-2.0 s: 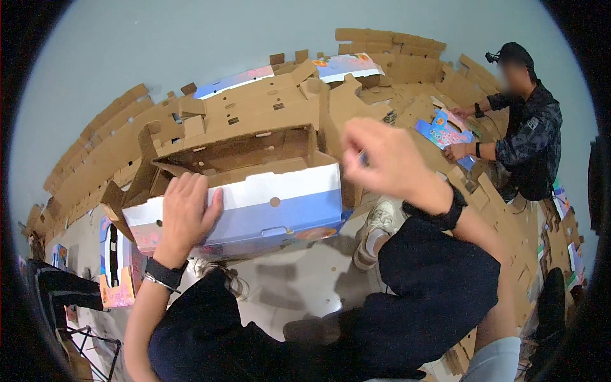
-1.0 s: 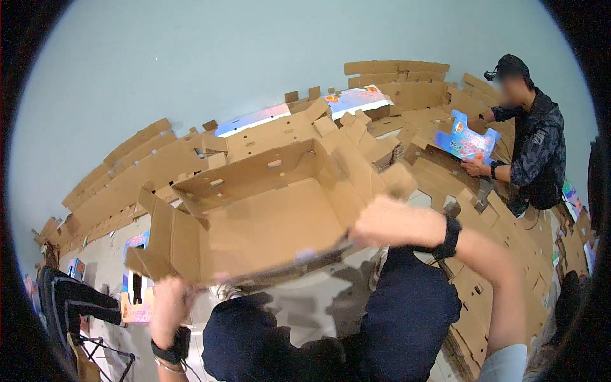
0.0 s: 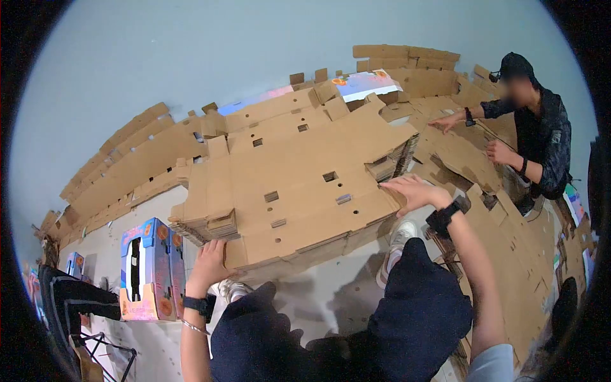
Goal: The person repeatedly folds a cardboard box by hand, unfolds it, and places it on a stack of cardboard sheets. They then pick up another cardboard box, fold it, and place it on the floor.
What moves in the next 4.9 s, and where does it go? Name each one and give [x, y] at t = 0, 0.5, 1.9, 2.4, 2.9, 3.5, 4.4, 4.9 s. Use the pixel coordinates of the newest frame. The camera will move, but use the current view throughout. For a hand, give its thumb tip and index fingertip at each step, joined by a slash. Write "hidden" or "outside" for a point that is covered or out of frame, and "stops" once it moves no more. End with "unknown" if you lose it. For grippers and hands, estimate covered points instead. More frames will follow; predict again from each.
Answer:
colorful peach-print cardboard box: [291, 172] [296, 175] [299, 185] [287, 144] stops
colorful peach-print cardboard box: [143, 270] [143, 270] [143, 270] [143, 270] [149, 274] [116, 223] [320, 216] [323, 230]
left hand: [240, 271]/[225, 237] [245, 276]/[229, 242] [244, 273]/[229, 240] [211, 277]/[190, 243] [165, 304]/[147, 298] [141, 295]/[110, 274] [294, 253]/[305, 231] [290, 259]/[294, 253]
right hand: [400, 213]/[381, 183] [401, 215]/[383, 185] [421, 322]/[414, 321] [241, 305]/[239, 303] [249, 316]/[252, 315] [253, 371]/[252, 366] [296, 381]/[279, 368] [354, 238]/[351, 222]

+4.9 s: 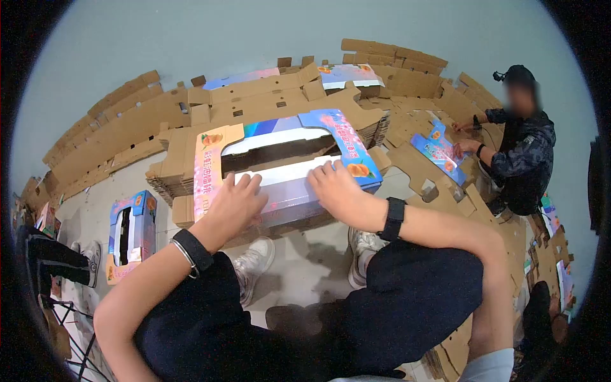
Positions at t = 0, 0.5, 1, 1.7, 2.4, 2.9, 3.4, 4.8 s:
colorful peach-print cardboard box: [284, 167] [283, 170] [286, 169] [287, 164] [283, 137] [286, 152] [282, 156] [292, 159]
left hand: [253, 205]/[258, 199] [252, 217]/[240, 209] [249, 224]/[249, 193] [251, 228]/[253, 179] [259, 206]/[254, 177] [259, 218]/[269, 177] [252, 220]/[263, 168] [239, 207]/[248, 181]
right hand: [316, 193]/[314, 178] [326, 204]/[328, 180] [321, 198]/[317, 180] [298, 218]/[284, 160] [342, 126]/[320, 102] [304, 209]/[289, 170] [348, 146]/[331, 131] [300, 226]/[294, 212]

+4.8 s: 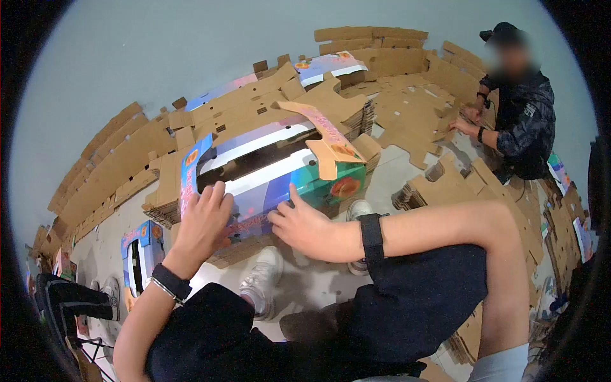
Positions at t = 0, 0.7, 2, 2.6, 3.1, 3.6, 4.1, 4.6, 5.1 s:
colorful peach-print cardboard box: [270, 172] [264, 179] [271, 181] [261, 173] [234, 83] [253, 145] stops
colorful peach-print cardboard box: [142, 258] [142, 258] [142, 258] [142, 258] [142, 258] [142, 258] [142, 258] [144, 265] [160, 279]
left hand: [225, 231]/[227, 205] [144, 240]/[145, 225] [177, 238]/[168, 212] [164, 215]/[156, 207] [95, 164]/[97, 135] [218, 245]/[196, 214] [211, 255]/[193, 217] [162, 301]/[144, 292] [196, 319]/[177, 312]
right hand: [290, 238]/[283, 225] [354, 154]/[346, 134] [357, 172]/[357, 149] [356, 147]/[355, 142] [361, 20]/[341, 8] [344, 184]/[317, 148] [231, 231]/[233, 228] [249, 278]/[236, 268] [257, 278]/[260, 273]

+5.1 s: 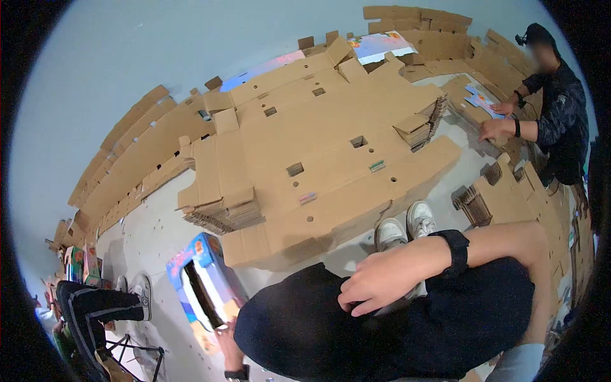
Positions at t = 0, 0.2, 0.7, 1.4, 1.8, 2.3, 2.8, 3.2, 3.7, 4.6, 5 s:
colorful peach-print cardboard box: [205, 291] [222, 309] [228, 327] [182, 262] [280, 181] [251, 171] [198, 203] [196, 207] [202, 197] [375, 129] [382, 151]
left hand: [244, 327]/[222, 320] [280, 340]/[260, 332] [290, 347]/[265, 343] [227, 316]/[188, 296] [252, 266]/[233, 210] [235, 236]/[198, 187] [197, 268]/[177, 237] [203, 257]/[183, 220] [222, 244]/[195, 213] [396, 190]/[379, 155] [419, 224]/[401, 189]
right hand: [356, 316]/[353, 305] [357, 322]/[354, 309] [390, 332]/[384, 317] [398, 335]/[390, 324] [399, 325]/[387, 314] [364, 328]/[336, 313] [372, 325]/[350, 312] [367, 323]/[352, 311] [385, 326]/[370, 315] [440, 135]/[431, 123] [430, 161]/[424, 147]

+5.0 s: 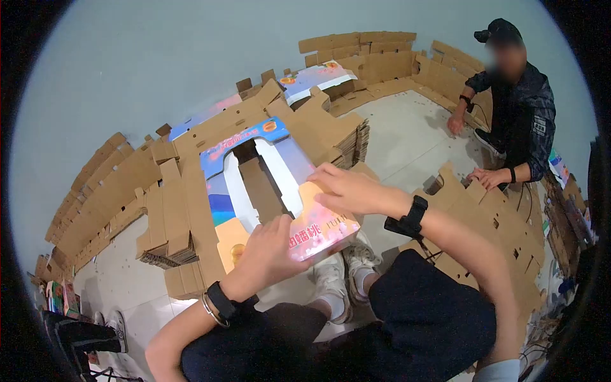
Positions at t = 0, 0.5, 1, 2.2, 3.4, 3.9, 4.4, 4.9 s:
colorful peach-print cardboard box: [191, 196] [191, 196] [191, 196] [191, 196] [191, 196] [191, 196] [193, 169] [197, 186]
colorful peach-print cardboard box: [272, 196] [277, 208] [277, 203] [283, 194] [248, 212] [220, 223] [220, 223] [232, 212]
stack of flat cardboard sheets: [196, 229] [196, 229] [196, 229] [196, 229] [196, 229] [196, 229] [187, 207] [207, 219]
left hand: [311, 259]/[289, 229] [308, 286]/[290, 251] [324, 267]/[305, 232] [326, 252]/[316, 221] [234, 295]/[234, 260] [129, 283]/[117, 264] [208, 288]/[214, 284] [218, 266]/[226, 261]
right hand: [320, 199]/[316, 185] [314, 178]/[318, 197] [259, 196]/[271, 188] [232, 243]/[236, 231] [315, 169]/[320, 158] [334, 229]/[320, 196] [272, 214]/[269, 193] [223, 250]/[245, 237]

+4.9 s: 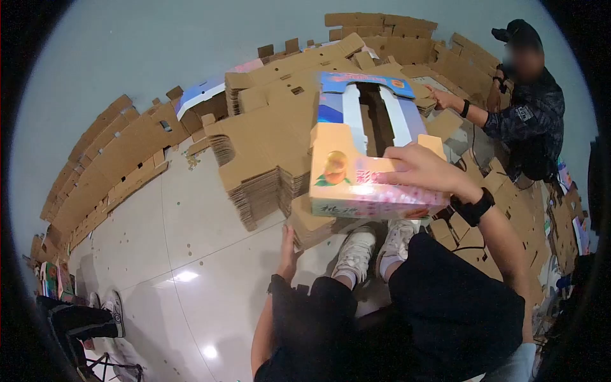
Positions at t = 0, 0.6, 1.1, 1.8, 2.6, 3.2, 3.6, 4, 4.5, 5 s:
colorful peach-print cardboard box: [291, 119] [362, 118] stops
colorful peach-print cardboard box: [374, 143] [370, 152] [420, 84] [177, 274] [232, 221] [242, 202] [237, 203] [198, 226] [213, 224] [290, 208]
stack of flat cardboard sheets: [296, 162] [357, 148] stops
left hand: [289, 227]/[288, 223] [276, 234]/[275, 226] [264, 190]/[290, 193] [135, 292]/[145, 273] [236, 255]/[249, 254] [222, 260]/[226, 230] [226, 253]/[225, 224] [218, 247]/[201, 229] [243, 258]/[208, 235] [314, 275]/[299, 243]
right hand: [382, 182]/[394, 171] [345, 169]/[368, 175] [432, 40]/[448, 65] [284, 328]/[279, 319] [319, 339]/[316, 332] [284, 336]/[284, 329] [262, 299]/[258, 290] [298, 250]/[289, 243] [321, 251]/[314, 244] [341, 222]/[335, 221]

